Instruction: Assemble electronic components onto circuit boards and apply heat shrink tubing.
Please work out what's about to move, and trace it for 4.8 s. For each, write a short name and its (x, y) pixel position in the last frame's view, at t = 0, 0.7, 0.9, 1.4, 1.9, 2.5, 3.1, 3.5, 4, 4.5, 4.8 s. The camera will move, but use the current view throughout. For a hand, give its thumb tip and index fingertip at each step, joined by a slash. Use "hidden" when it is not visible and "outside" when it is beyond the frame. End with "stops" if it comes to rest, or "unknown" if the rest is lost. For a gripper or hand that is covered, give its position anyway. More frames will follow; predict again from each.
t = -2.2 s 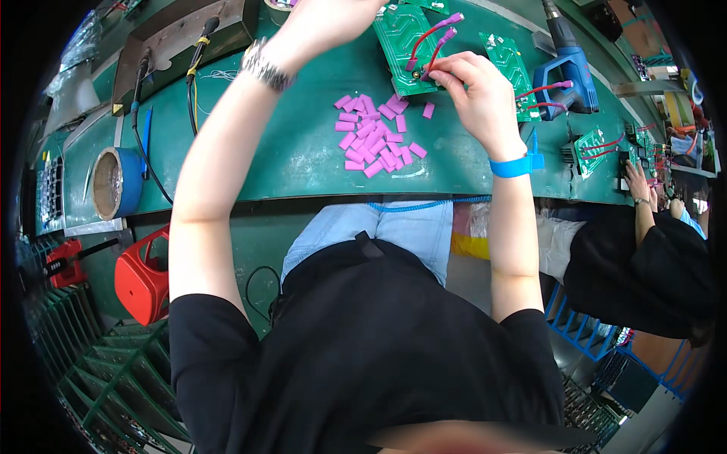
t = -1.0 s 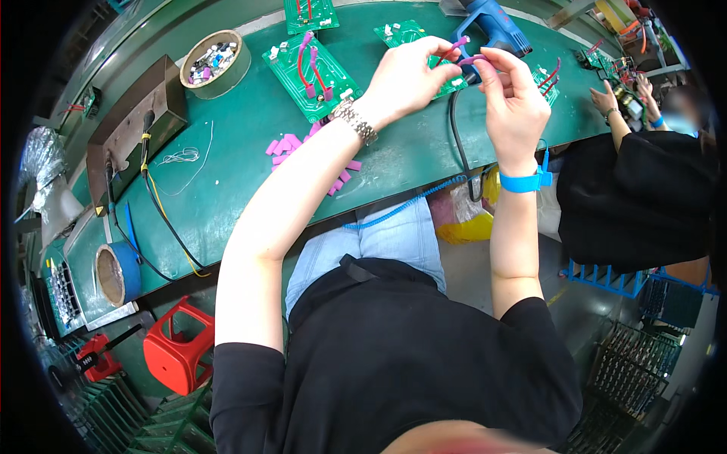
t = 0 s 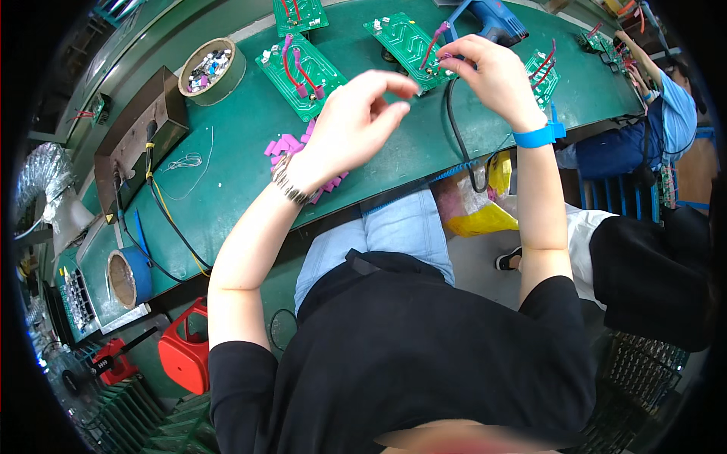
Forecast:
blue heat gun: (495, 17) (495, 17) (495, 17) (495, 17) (491, 18) (497, 17) (605, 90) (570, 157) (554, 166) stops
green circuit board with red wires: (409, 51) (409, 51) (409, 51) (409, 51) (409, 51) (409, 51) (426, 67) stops
purple heat shrink sleeve: (446, 58) (436, 68) (439, 67) (435, 66) (431, 71) stops
left hand: (401, 107)/(407, 87) (347, 143)/(355, 136) (341, 144)/(349, 135) (299, 98)/(278, 78) (303, 88)/(284, 61) (425, 60)/(417, 13) (446, 49)/(442, 38) (441, 43)/(435, 31) (442, 43)/(439, 30) unknown
right hand: (448, 59)/(450, 51) (445, 65)/(444, 59) (443, 68)/(444, 60) (447, 64)/(448, 57) (473, 46)/(492, 35) (479, 18)/(478, 19) (587, 118)/(580, 99) (567, 227)/(568, 182) (551, 237)/(549, 204) stops

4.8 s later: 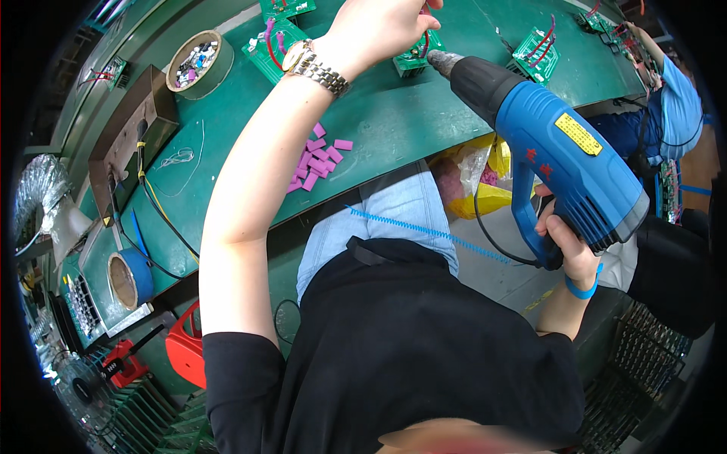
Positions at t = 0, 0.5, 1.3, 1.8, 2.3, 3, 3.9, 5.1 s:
blue heat gun: (554, 148) (557, 140) (561, 122) (582, 130) (580, 139) (539, 128) (540, 129) (521, 129)
green circuit board with red wires: (270, 50) (270, 50) (270, 50) (299, 59) (369, 47) (401, 26) (403, 29) (395, 20)
green circuit board with red wires: (416, 49) (443, 12) stops
purple heat shrink sleeve: (308, 76) (308, 76) (308, 76) (317, 74) (385, 70) (410, 37) (410, 37) hidden
left hand: (435, 20)/(430, 7) outside (299, 79)/(258, 46) (279, 63)/(266, 60) (350, 43)/(338, 34) (372, 2)/outside (392, 25)/(389, 21) (342, 4)/outside
right hand: (552, 219)/(549, 188) (553, 218)/(552, 183) (561, 204)/(564, 165) (579, 198)/(573, 155) (573, 213)/(574, 170) (533, 203)/(532, 173) (532, 206)/(534, 179) (518, 212)/(525, 178)

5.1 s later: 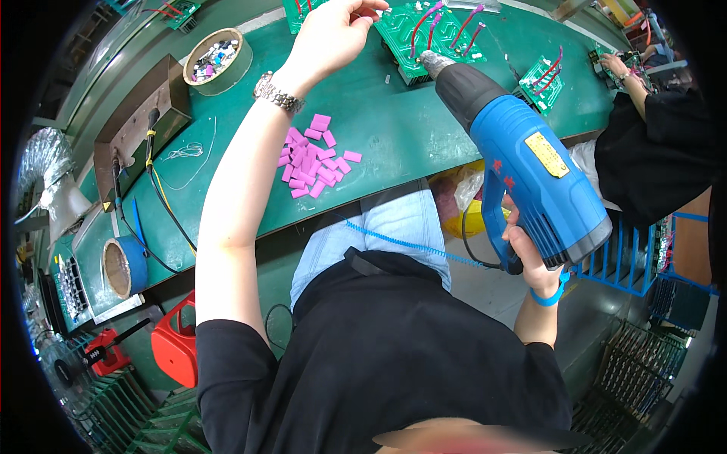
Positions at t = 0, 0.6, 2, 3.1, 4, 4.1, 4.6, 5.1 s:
blue heat gun: (523, 153) (536, 154) (532, 12) (512, 19) stops
green circuit board with red wires: (411, 43) (411, 43) (411, 43) (411, 43) (411, 43) (406, 38) (410, 47) (609, 183)
green circuit board with red wires: (457, 36) (457, 36) (457, 36) (457, 36) (457, 36) (446, 24) (455, 49) (601, 158)
left hand: (365, 19)/(381, 6) (361, 18)/(378, 6) (307, 53)/(311, 39) (307, 92)/(315, 80) (301, 94)/(308, 84) (305, 93)/(312, 83) (301, 93)/(308, 85) (304, 103)/(313, 95)
right hand: (514, 232)/(523, 200) (518, 230)/(529, 205) (519, 31)/(517, 29) (485, 42)/(489, 19) (407, 30)/(420, 12) (410, 28)/(419, 14) outside (694, 161)/(678, 147)

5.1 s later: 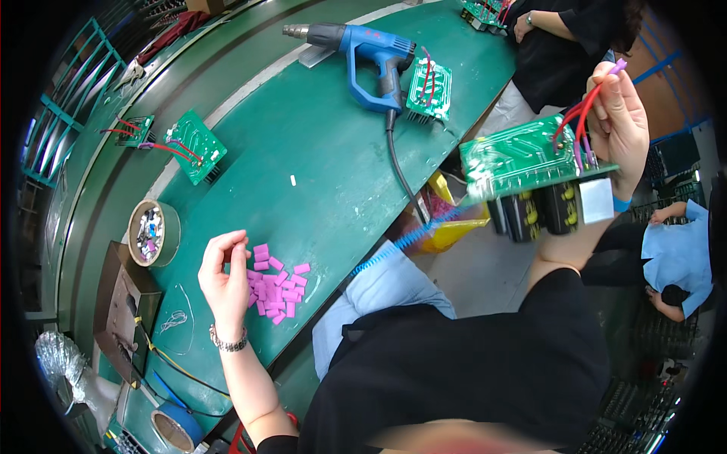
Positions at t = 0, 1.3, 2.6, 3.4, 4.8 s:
green circuit board with red wires: (534, 165) (449, 52) (427, 43) stops
green circuit board with red wires: (517, 138) (465, 55) (472, 24) stops
green circuit board with red wires: (195, 145) (195, 145) (195, 145) (206, 145) (225, 212)
green circuit board with red wires: (429, 89) (429, 89) (422, 86) (455, 84) (453, 85)
left hand: (239, 245)/(242, 235) (227, 250)/(230, 242) (387, 18)/outside (209, 135)/(207, 137) (101, 76)/(110, 78)
right hand: (613, 78)/(589, 75) (456, 27)/(453, 22) (419, 93)/(424, 73) (468, 107)/(478, 89) (320, 204)/(312, 188)

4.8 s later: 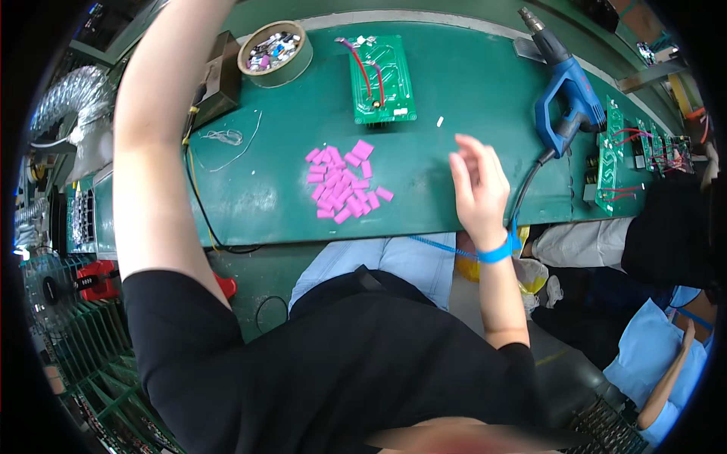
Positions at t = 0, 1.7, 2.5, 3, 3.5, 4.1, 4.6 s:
purple heat shrink sleeve: (385, 194) (388, 176) (447, 151) (501, 132) (473, 88) (463, 89) (462, 88)
left hand: outside (358, 247)/(363, 247) (378, 257)/(385, 249) (357, 267)/(363, 252) (323, 210)/(340, 188) (293, 209)/(307, 189) (294, 217)/(306, 198)
right hand: (451, 159)/(457, 142) (401, 183)/(401, 170) (410, 190)/(404, 180) (510, 139)/(513, 123) (485, 94)/(487, 76) (470, 93)/(473, 76) (467, 93)/(470, 73)

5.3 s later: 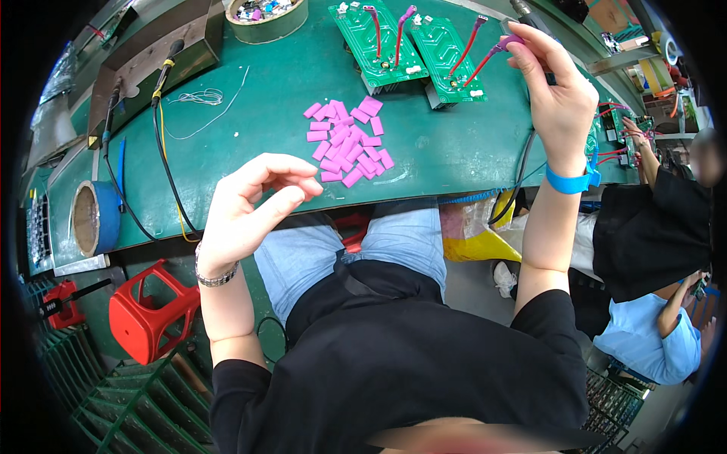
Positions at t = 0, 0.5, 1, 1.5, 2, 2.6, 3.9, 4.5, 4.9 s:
purple heat shrink sleeve: (510, 42) (505, 42) (493, 47) (465, 84) stops
left hand: (297, 194)/(309, 170) (290, 214)/(298, 187) (278, 234)/(289, 207) (275, 188)/(290, 161) (356, 120)/(358, 106) (336, 65)/(340, 66) (348, 61)/(349, 65) (347, 70)/(351, 70) (348, 70)/(352, 71)
right hand: (514, 49)/(514, 23) (516, 45)/(507, 25) (502, 55)/(501, 38) (472, 87)/(469, 75) (426, 120)/(431, 106) (485, 28)/(484, 7) (483, 1)/outside (478, 15)/(477, 1) (482, 23)/(484, 15)

